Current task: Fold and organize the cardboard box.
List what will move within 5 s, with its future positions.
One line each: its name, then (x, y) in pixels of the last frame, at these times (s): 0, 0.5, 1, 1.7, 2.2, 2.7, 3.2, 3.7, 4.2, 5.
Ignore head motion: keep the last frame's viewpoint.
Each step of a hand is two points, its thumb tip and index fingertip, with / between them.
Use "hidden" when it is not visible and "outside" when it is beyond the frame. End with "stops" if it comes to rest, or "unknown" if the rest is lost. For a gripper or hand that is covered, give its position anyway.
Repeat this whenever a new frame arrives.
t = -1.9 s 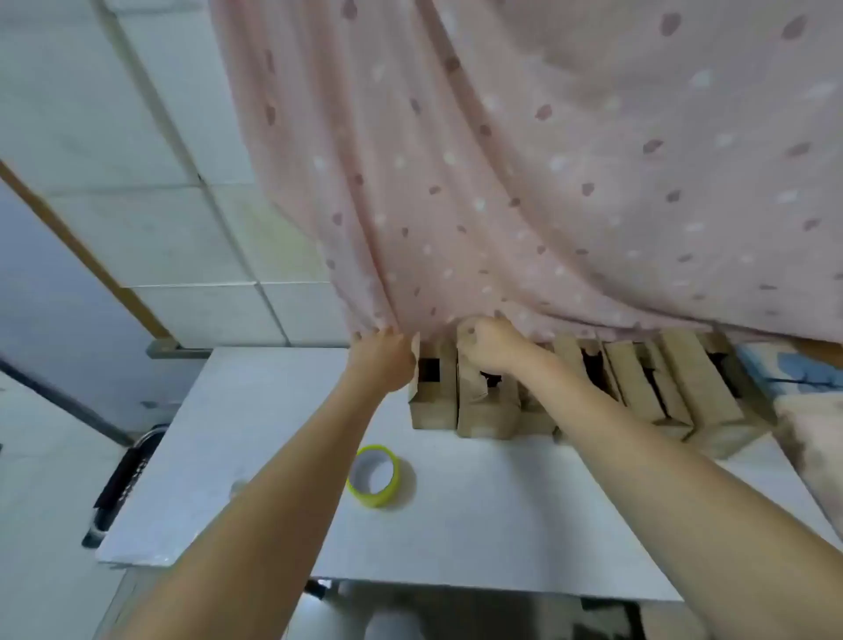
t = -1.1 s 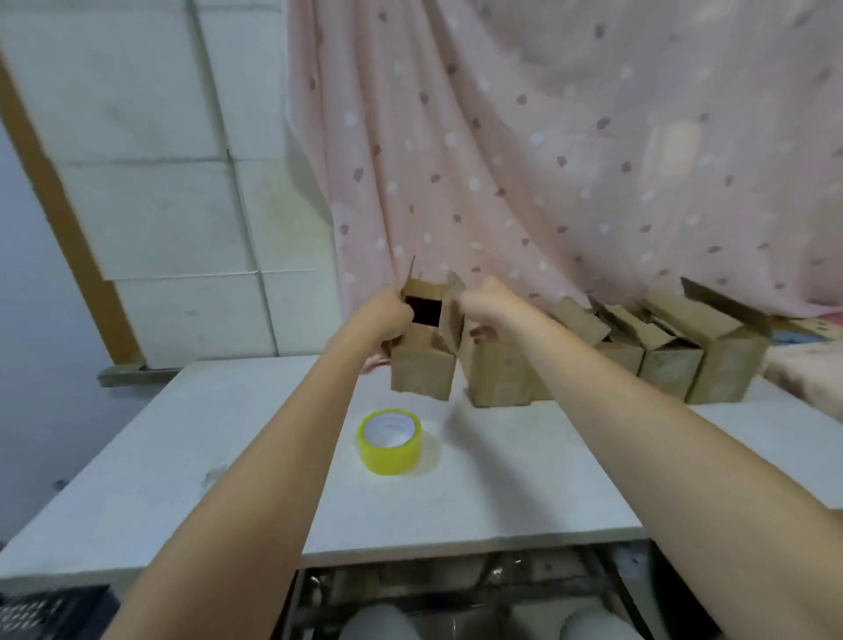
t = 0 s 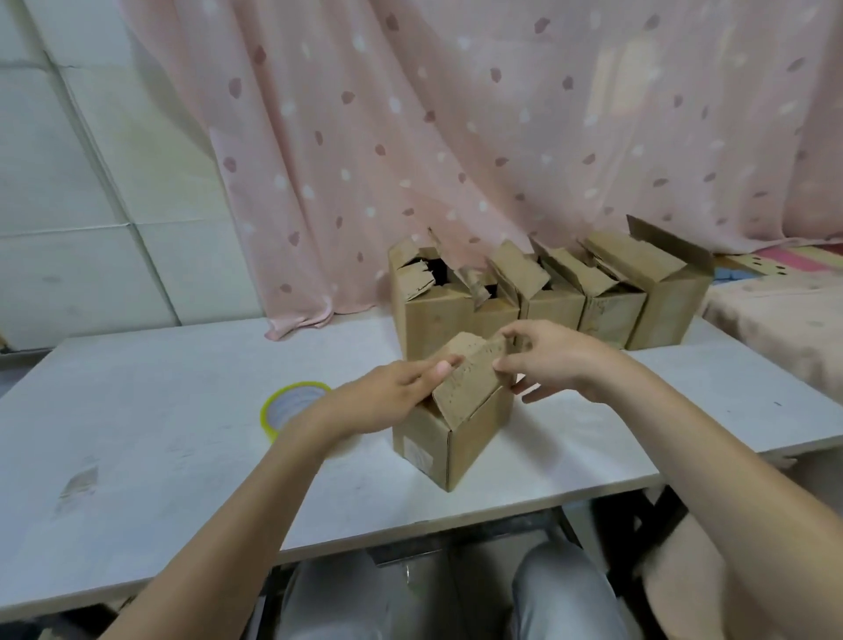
small brown cardboard box: (454, 416) (484, 422) (455, 411) (458, 409) stops
left hand: (452, 361)/(468, 356) (451, 379)/(460, 364) (452, 413)/(434, 358) (460, 394)/(440, 350) (461, 395)/(440, 362) (458, 392)/(438, 363) (460, 400)/(441, 367) (453, 410)/(437, 360) (455, 409)/(435, 362) (450, 408)/(458, 380)
right hand: (491, 363)/(490, 344) (473, 381)/(477, 337) (457, 342)/(458, 345) (461, 381)/(472, 382) (466, 383)/(462, 359) (469, 398)/(464, 378) (468, 405)/(463, 371) (475, 419)/(453, 383) (466, 407)/(460, 383) (480, 369)/(467, 346)

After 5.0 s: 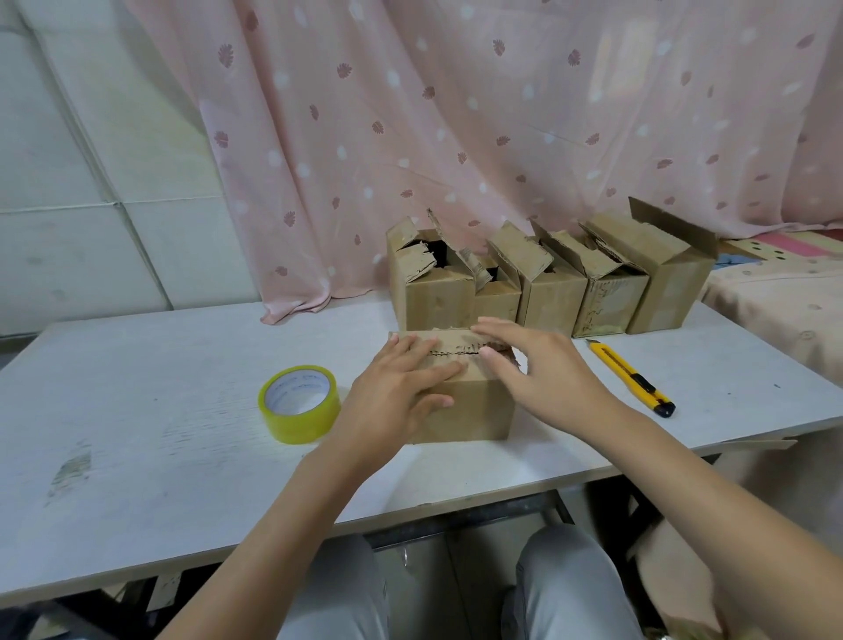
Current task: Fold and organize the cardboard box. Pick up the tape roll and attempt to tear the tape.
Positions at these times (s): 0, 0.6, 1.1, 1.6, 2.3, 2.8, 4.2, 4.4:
small brown cardboard box: (461, 387) (452, 389) (452, 385) (456, 389) (469, 405) (448, 391) (449, 405) (449, 405)
yellow tape roll: (299, 404) (299, 404) (299, 404) (299, 404) (299, 404) (302, 410) (332, 396) (348, 393)
left hand: (454, 390)/(461, 362) (453, 391)/(449, 333) (451, 384)/(447, 335) (441, 385)/(462, 354) (428, 385)/(449, 364) (332, 377)/(337, 362) (359, 381)/(355, 369) (368, 383)/(372, 355)
right hand: (484, 351)/(470, 328) (465, 372)/(460, 342) (470, 386)/(451, 357) (487, 363)/(468, 353) (469, 356)/(458, 340) (423, 408)/(436, 340) (416, 335)/(405, 331) (371, 354)/(366, 340)

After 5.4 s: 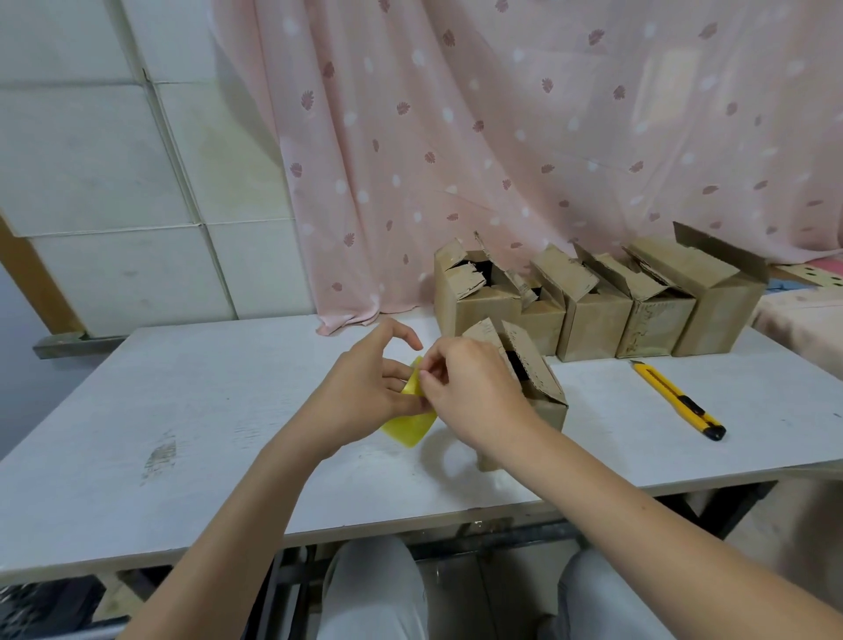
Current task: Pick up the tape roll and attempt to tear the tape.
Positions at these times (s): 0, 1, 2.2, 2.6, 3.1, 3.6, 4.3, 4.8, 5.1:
yellow tape roll: (414, 405) (424, 399) (419, 407) (414, 410) (399, 425) (423, 386) (416, 373) stops
left hand: (429, 404)/(419, 352) (425, 418)/(405, 366) (405, 422)/(410, 383) (402, 420)/(409, 383) (395, 410)/(397, 369) (427, 391)/(417, 364) (435, 405)/(440, 375) (437, 411)/(443, 382) (438, 408)/(446, 382)
right hand: (427, 366)/(421, 373) (433, 372)/(425, 363) (423, 378)/(441, 379) (427, 372)/(438, 384) (421, 383)/(406, 381) (430, 364)/(439, 374) (441, 357)/(435, 339) (443, 361)/(442, 358) (446, 360)/(446, 358)

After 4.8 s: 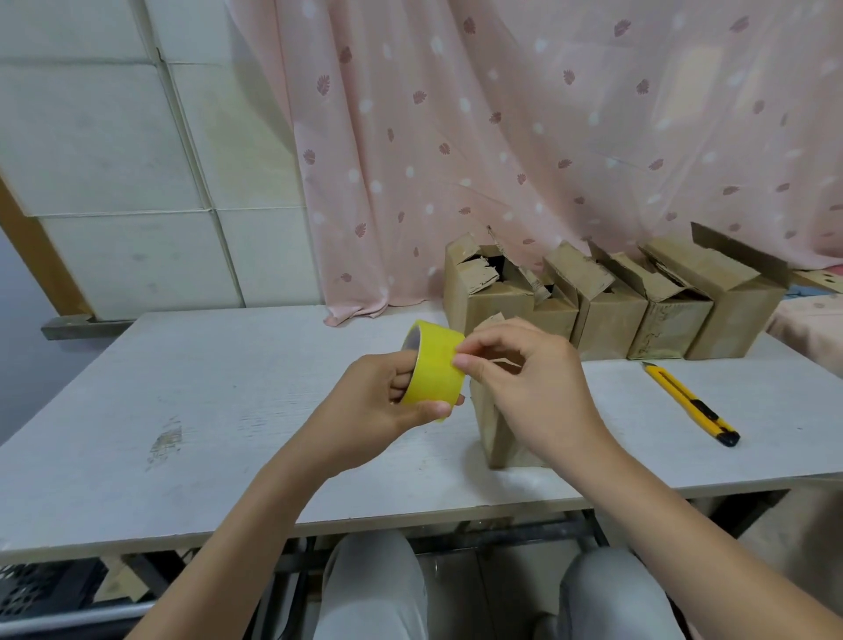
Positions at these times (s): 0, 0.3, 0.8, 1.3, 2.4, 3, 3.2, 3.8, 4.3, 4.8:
yellow tape roll: (433, 368) (434, 364) (438, 369) (431, 389) (422, 398) (438, 351) (442, 355) (443, 359) (444, 370) (443, 373)
left hand: (449, 407)/(456, 377) (450, 403)/(458, 377) (454, 408)/(459, 378) (442, 425)/(456, 397) (421, 389)/(426, 379) (452, 382)/(444, 375) (457, 381)/(451, 374) (462, 386)/(455, 381) (459, 396)/(445, 395) (455, 399)/(443, 398)
right hand: (457, 356)/(456, 352) (460, 354)/(460, 352) (472, 350)/(465, 345) (467, 372)/(455, 364) (437, 408)/(452, 370) (454, 344)/(464, 318) (464, 338)/(458, 301) (466, 342)/(459, 328) (463, 350)/(460, 348) (462, 353)/(461, 351)

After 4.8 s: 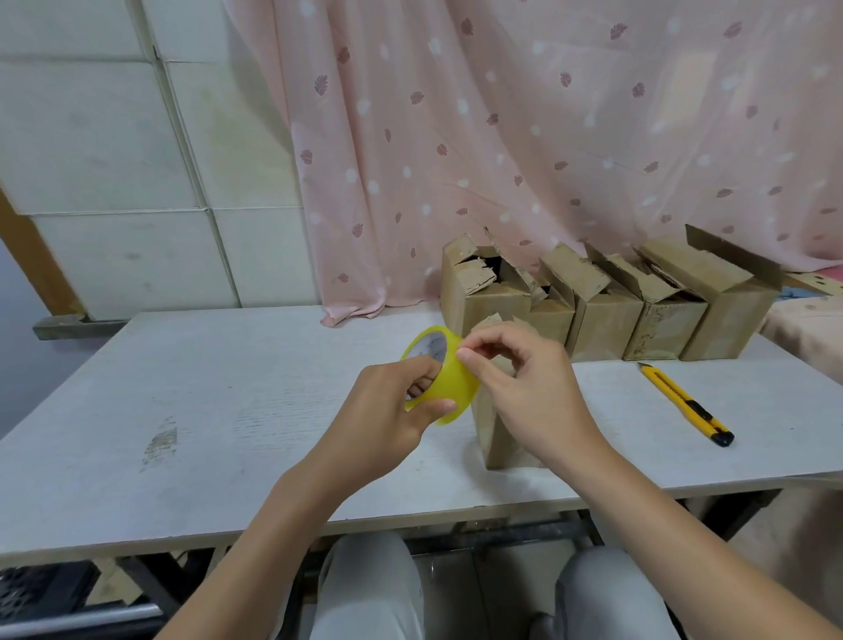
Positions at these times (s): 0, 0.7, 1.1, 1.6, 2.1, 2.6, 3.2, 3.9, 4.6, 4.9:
yellow tape roll: (441, 373) (441, 387) (444, 393) (442, 401) (444, 404) (445, 405) (446, 405) (437, 386) (462, 337) (456, 331)
left hand: (453, 400)/(441, 398) (448, 414)/(439, 409) (448, 417)/(441, 411) (441, 412)/(444, 412) (438, 410)/(439, 413) (436, 413)/(444, 411) (436, 411)/(442, 412) (427, 382)/(445, 382) (451, 323)/(458, 290) (499, 364)/(435, 249)
right hand: (460, 353)/(459, 352) (465, 354)/(457, 340) (472, 363)/(449, 357) (471, 367)/(451, 364) (460, 366)/(452, 358) (467, 376)/(453, 365) (468, 368)/(457, 369) (466, 356)/(453, 354) (479, 313)/(484, 326) (486, 302)/(485, 344)

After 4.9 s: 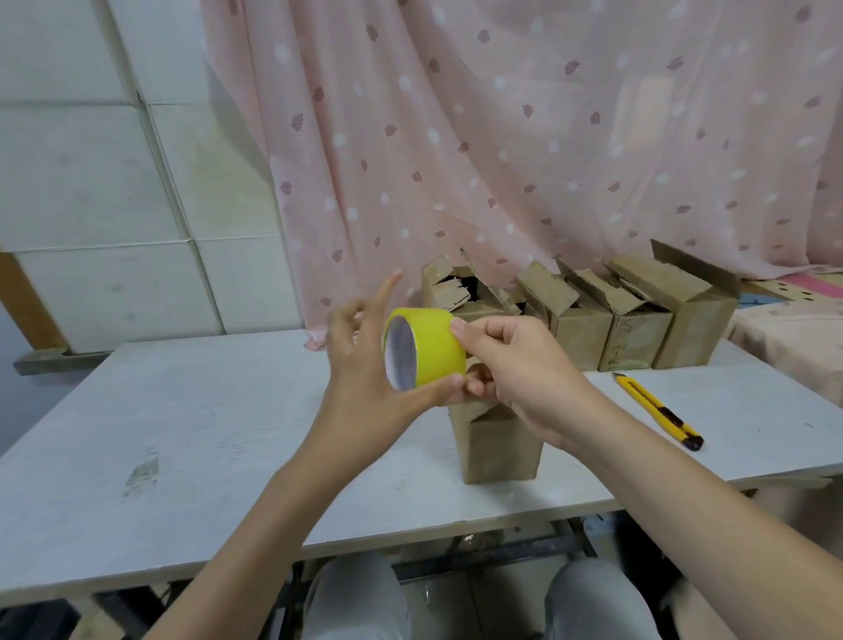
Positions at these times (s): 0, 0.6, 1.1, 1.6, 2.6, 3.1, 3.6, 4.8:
yellow tape roll: (424, 350) (421, 368) (417, 377) (418, 379) (413, 385) (417, 380) (412, 384) (408, 377)
left hand: (464, 379)/(400, 274) (429, 375)/(435, 328) (433, 401)/(441, 338) (434, 403)/(444, 342) (430, 408)/(441, 347) (429, 404)/(442, 342) (425, 408)/(437, 349) (424, 402)/(435, 339)
right hand: (451, 321)/(453, 360) (451, 355)/(429, 316) (451, 389)/(420, 351) (449, 395)/(421, 348) (448, 405)/(419, 362) (443, 399)/(421, 351) (444, 387)/(424, 347) (439, 374)/(432, 330)

